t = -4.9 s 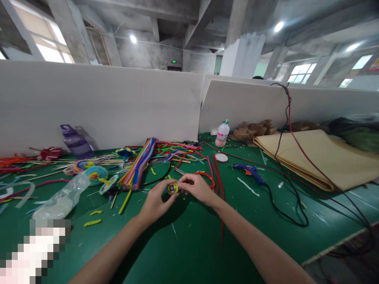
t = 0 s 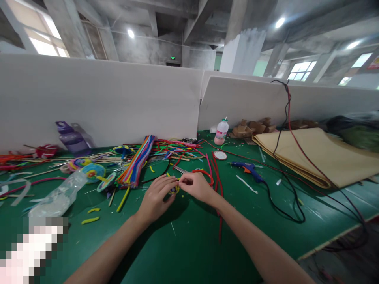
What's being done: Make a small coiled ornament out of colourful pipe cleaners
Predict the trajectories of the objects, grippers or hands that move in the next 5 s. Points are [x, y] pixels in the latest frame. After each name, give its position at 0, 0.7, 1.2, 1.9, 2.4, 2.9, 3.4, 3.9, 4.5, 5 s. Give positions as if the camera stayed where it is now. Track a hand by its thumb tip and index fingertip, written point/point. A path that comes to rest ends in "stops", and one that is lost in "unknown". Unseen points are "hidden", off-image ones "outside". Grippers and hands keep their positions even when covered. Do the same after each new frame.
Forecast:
yellow and purple pipe cleaner coil on a stick: [174, 189] [174, 186] [175, 187] [176, 189] [172, 182] [173, 183] [175, 189] [173, 195] [178, 181] [175, 180]
left hand: [173, 193]/[180, 184] [174, 189]/[179, 182] [176, 190]/[180, 183] [177, 186]/[182, 188] [173, 186]/[177, 181] [171, 190]/[177, 182] [175, 189]/[179, 194] [176, 190]/[179, 195] [164, 175]/[172, 173] [174, 185]/[173, 184]
right hand: [181, 185]/[180, 188] [181, 184]/[178, 186] [182, 183]/[181, 186] [181, 184]/[182, 188] [181, 178]/[182, 181] [178, 184]/[179, 184] [180, 189]/[180, 190] [179, 188]/[180, 190] [185, 178]/[186, 181] [183, 180]/[183, 182]

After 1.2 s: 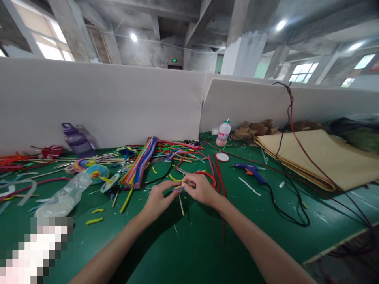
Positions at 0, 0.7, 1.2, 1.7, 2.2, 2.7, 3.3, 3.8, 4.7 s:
yellow and purple pipe cleaner coil on a stick: [178, 189] [179, 190] [175, 183] [177, 185] [178, 190] [177, 197] [181, 182] [178, 181] [177, 183]
left hand: [180, 192]/[183, 184] [181, 187]/[185, 189] [176, 187]/[180, 183] [174, 191]/[180, 183] [178, 190]/[182, 195] [179, 192]/[183, 197] [167, 176]/[175, 174] [177, 186]/[176, 185] [176, 185]/[179, 183]

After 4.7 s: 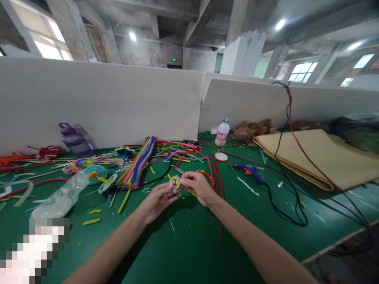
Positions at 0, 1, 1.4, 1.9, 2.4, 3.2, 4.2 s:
left hand: [174, 185]/[177, 183] [174, 191]/[173, 191] [174, 191]/[172, 192] [174, 188]/[174, 187] [171, 187]/[172, 185] [176, 190]/[174, 184] [178, 192]/[173, 191]

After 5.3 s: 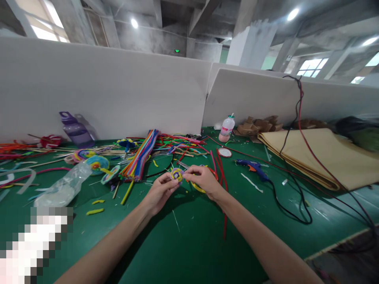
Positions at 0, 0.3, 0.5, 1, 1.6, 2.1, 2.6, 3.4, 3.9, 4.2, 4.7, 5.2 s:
left hand: [178, 181]/[177, 176] [176, 179]/[175, 171] [179, 182]/[178, 172] [181, 183]/[178, 180] [177, 178]/[176, 170] [175, 175]/[175, 177] [174, 174]/[174, 175] [177, 178]/[175, 179] stops
right hand: [184, 176]/[184, 177] [186, 172]/[184, 174] [185, 172]/[183, 174] [189, 175]/[188, 181] [185, 175]/[185, 178] [183, 179]/[181, 181] [181, 182]/[181, 181] [185, 180]/[184, 182] [188, 185]/[185, 183] [192, 183]/[189, 182] [187, 182]/[185, 183] [186, 179]/[186, 176]

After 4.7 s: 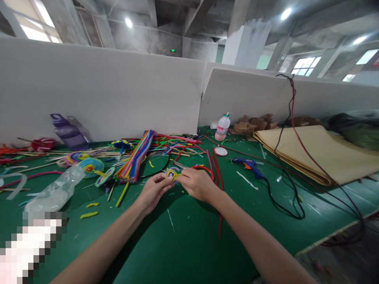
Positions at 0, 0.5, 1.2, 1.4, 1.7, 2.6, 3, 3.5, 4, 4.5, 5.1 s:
yellow and purple pipe cleaner coil on a stick: [171, 175] [172, 176] [174, 178] [173, 177] [173, 177] [174, 179] [170, 176] [171, 178] [173, 179] [174, 183] [173, 186]
left hand: [172, 179]/[170, 179] [173, 180]/[169, 181] [176, 183]/[172, 183] [175, 183]/[171, 182] [173, 181]/[169, 182] [173, 177]/[172, 178] [167, 174]/[166, 177] [167, 173]/[169, 174] [169, 175]/[170, 175] [172, 179]/[172, 180] [173, 180]/[169, 185]
right hand: [182, 183]/[180, 183] [180, 179]/[181, 177] [183, 175]/[182, 178] [182, 176]/[180, 177] [183, 179]/[178, 176] [180, 179]/[174, 176] [179, 176]/[181, 177] [179, 176]/[178, 177] [179, 177]/[179, 179] [177, 181]/[178, 182] [179, 181]/[178, 180]

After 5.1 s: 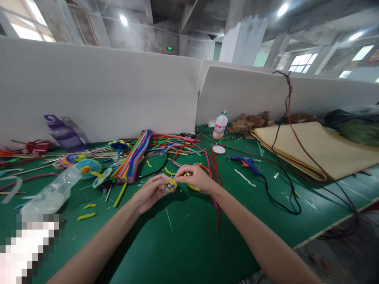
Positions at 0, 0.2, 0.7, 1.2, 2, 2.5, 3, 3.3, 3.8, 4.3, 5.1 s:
yellow and purple pipe cleaner coil on a stick: [171, 185] [170, 187] [174, 186] [174, 186] [173, 187] [172, 186] [173, 183] [177, 179] [179, 180] [176, 179] [172, 178]
left hand: [170, 180]/[167, 184] [171, 180]/[167, 185] [170, 180]/[170, 183] [170, 178]/[172, 180] [172, 178]/[171, 183] [172, 180]/[172, 185] [176, 184]/[177, 180] [175, 188]/[180, 175] [172, 190]/[182, 179] [168, 186]/[180, 177] [169, 183]/[175, 172]
right hand: [176, 180]/[175, 180] [176, 181]/[176, 181] [178, 179]/[178, 179] [179, 179]/[179, 180] [178, 182]/[179, 183] [176, 182]/[177, 182] [178, 179]/[179, 180] [181, 173]/[181, 175] [182, 177]/[182, 177] [179, 175]/[182, 176] [178, 177]/[178, 178]

